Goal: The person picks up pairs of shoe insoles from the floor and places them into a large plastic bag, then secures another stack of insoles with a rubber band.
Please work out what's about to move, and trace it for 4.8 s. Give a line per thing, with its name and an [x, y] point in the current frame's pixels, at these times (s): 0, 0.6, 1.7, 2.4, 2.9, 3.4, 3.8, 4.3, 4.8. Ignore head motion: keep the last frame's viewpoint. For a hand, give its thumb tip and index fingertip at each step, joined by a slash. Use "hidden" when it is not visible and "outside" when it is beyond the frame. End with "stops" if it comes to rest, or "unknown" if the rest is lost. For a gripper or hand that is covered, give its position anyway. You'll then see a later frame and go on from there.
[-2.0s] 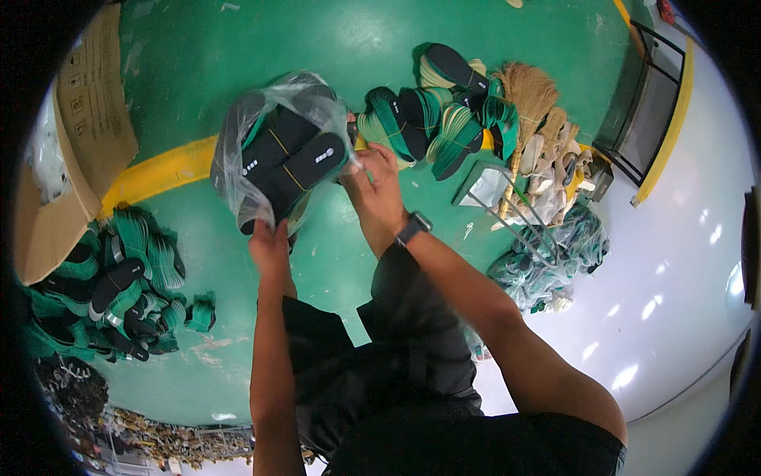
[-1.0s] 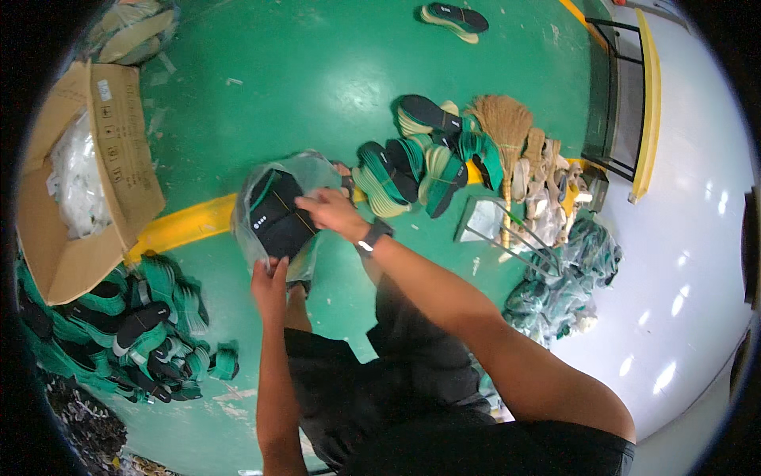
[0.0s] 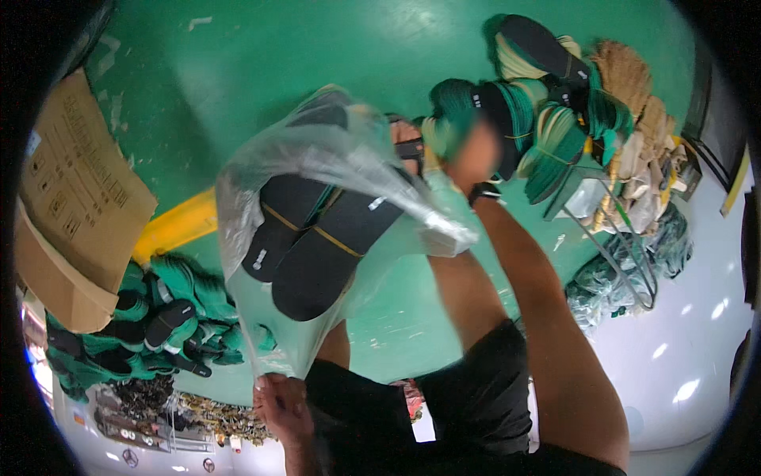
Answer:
clear plastic bag of insoles: [321, 214] [305, 256] [235, 271] [244, 256] [237, 276] [263, 297] [295, 255] [267, 283] [309, 354]
bundle of black and green insoles: [461, 121] [558, 327] [283, 292] [262, 314] [266, 310] [260, 258] [267, 280] [246, 275] [288, 379]
left hand: [266, 366]/[285, 374] [259, 357]/[277, 331] [230, 358]/[258, 355] [234, 338]/[246, 346] [216, 335]/[223, 340] [230, 343]/[234, 331] [263, 305]/[250, 285] [240, 299]/[231, 286] [260, 400]/[272, 401]
right hand: [488, 144]/[507, 126] [569, 343]/[569, 305] [286, 292]/[303, 258] [301, 342]/[251, 321] [296, 330]/[244, 318] [256, 309]/[229, 283] [386, 239]/[422, 198] [328, 315]/[350, 304] [407, 403]/[436, 350]

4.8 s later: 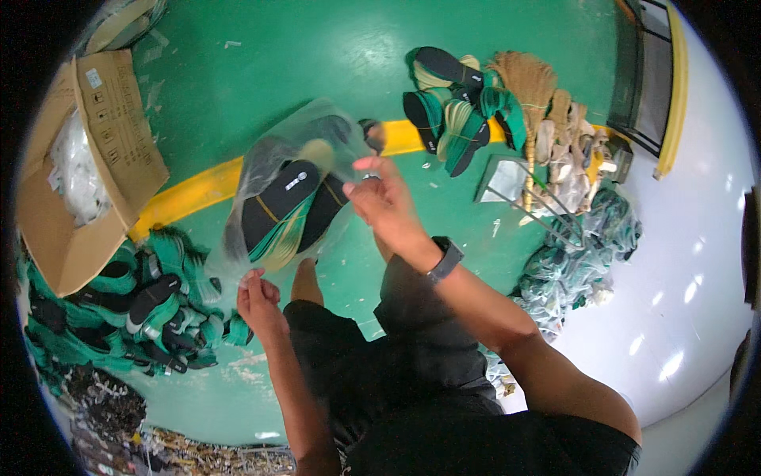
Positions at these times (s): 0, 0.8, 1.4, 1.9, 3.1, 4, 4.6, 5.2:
clear plastic bag of insoles: [295, 188] [288, 159] [408, 301] [411, 321] [466, 349] [484, 334] [464, 331] [462, 330]
bundle of black and green insoles: [281, 208] [245, 168] [371, 246] [401, 278] [465, 306] [512, 282] stops
left hand: [250, 270]/[258, 274] [262, 210]/[271, 218] [434, 385]/[424, 374] [432, 340]/[432, 331] [504, 360]/[504, 359] [512, 346]/[512, 346] [498, 342]/[499, 335] [514, 301]/[512, 298]
right hand: [344, 189]/[355, 169] [347, 159]/[338, 174] [455, 371]/[439, 364] [437, 361]/[432, 364] [473, 385]/[472, 386] [492, 363]/[491, 363] [476, 355]/[473, 355] [496, 344]/[495, 345]

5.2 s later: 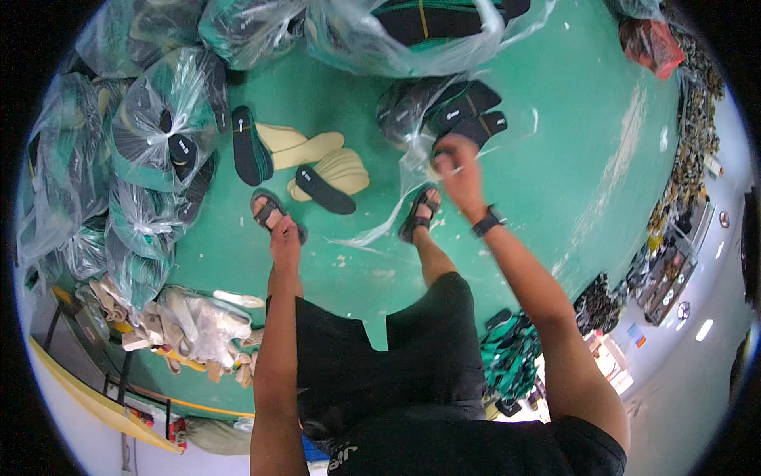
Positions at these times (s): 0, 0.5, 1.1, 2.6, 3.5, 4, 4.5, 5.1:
bundle of black and green insoles: [251, 146] [251, 146] [251, 146] [255, 151] [248, 160] [282, 174] [289, 176] [318, 165]
loose stack of yellow-backed insoles: [329, 181] [319, 181] [335, 189] [283, 153] [316, 154] [304, 179] hidden hidden
left hand: [295, 225]/[292, 219] [326, 198]/[322, 201] [302, 190]/[299, 189] [259, 144]/[253, 141] [237, 160]/[234, 152] [276, 175]/[277, 163] [277, 186]/[274, 163] [284, 143]/[285, 132]
right hand: [439, 162]/[445, 146] [321, 170]/[326, 154] [341, 217]/[349, 201] [274, 162]/[286, 140] [320, 170]/[332, 153] [292, 167]/[295, 163] [287, 202]/[306, 152] [318, 174]/[315, 150]

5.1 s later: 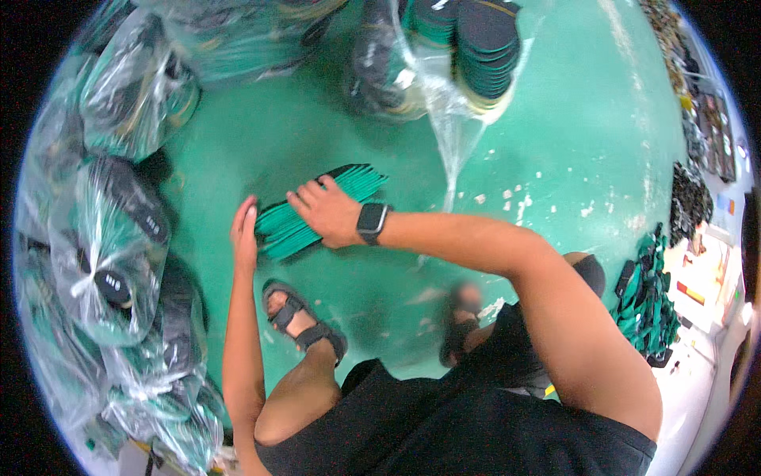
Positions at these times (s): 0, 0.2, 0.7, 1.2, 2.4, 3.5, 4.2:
bundle of black and green insoles: [315, 212] [329, 203] [251, 210] [274, 224] [377, 287] [354, 300] [341, 283]
yellow rubber band: hidden hidden hidden hidden hidden [393, 239] [353, 281]
left hand: [256, 210]/[254, 196] [262, 226]/[257, 207] [258, 235]/[238, 214] [278, 233]/[238, 219] [342, 356]/[334, 269] [339, 358]/[305, 274] [340, 327]/[296, 262]
right hand: [326, 226]/[296, 193] [330, 221]/[306, 180] [284, 227]/[291, 195] [417, 276]/[412, 270] [405, 300]/[378, 253] [420, 227]/[427, 251] [416, 306]/[364, 272]

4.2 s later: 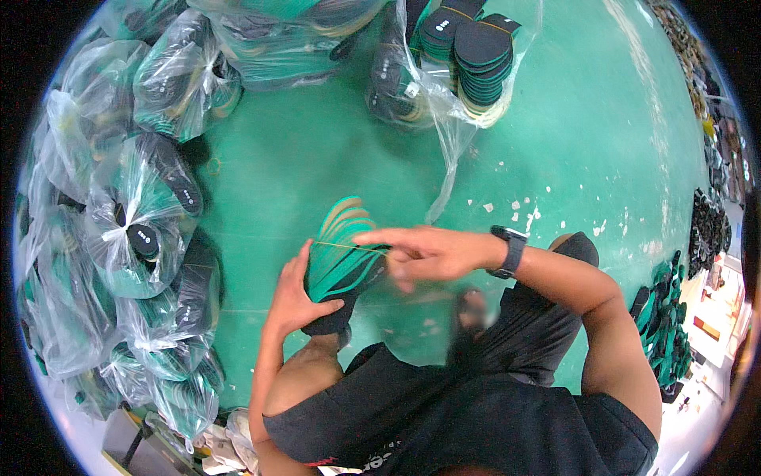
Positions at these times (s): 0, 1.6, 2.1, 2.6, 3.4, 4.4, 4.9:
bundle of black and green insoles: [342, 264] outside outside stops
yellow rubber band: [345, 246] outside hidden hidden hidden hidden hidden
left hand: [337, 304]/[305, 241] [280, 196]/[281, 174] [267, 189]/[281, 197] [524, 295]/[518, 307] [664, 329]/[663, 334] outside [474, 468]/[465, 463]
right hand: [398, 275]/[355, 241] outside [453, 16]/[487, 12] [564, 391]/[552, 391] [579, 466]/[565, 467] outside [446, 474]/[453, 470]

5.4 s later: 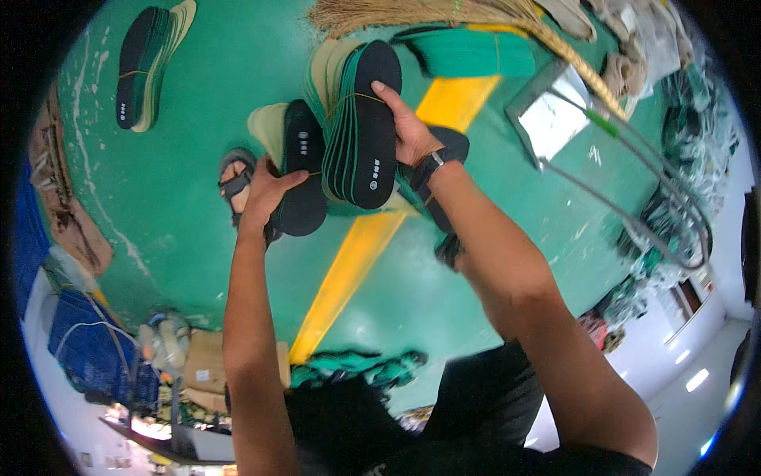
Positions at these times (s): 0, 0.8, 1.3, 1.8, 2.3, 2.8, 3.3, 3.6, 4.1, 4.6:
bundle of black and green insoles: [295, 167] [562, 399] [650, 339] [679, 299] [666, 243] [655, 205] [655, 205] hidden hidden hidden
bundle of black and green insoles: [357, 123] [569, 401] [644, 356] [660, 302] [654, 244] [651, 219] [651, 219] hidden hidden hidden
left hand: [305, 179]/[281, 157] [559, 429]/[558, 387] [653, 350]/[645, 330] [682, 300]/[678, 289] [669, 241]/[662, 235] [659, 193]/[656, 186] [676, 310]/[674, 309] [596, 371]/[593, 371] [502, 378]/[505, 371] [464, 313]/[449, 310]
right hand: [378, 93]/[353, 103] [585, 438]/[592, 392] [657, 379]/[648, 360] [672, 319]/[661, 307] [664, 257]/[656, 250] [657, 236]/[654, 239] [663, 252]/[662, 248] [653, 247]/[653, 244] [656, 319]/[653, 305] [511, 216]/[506, 210]

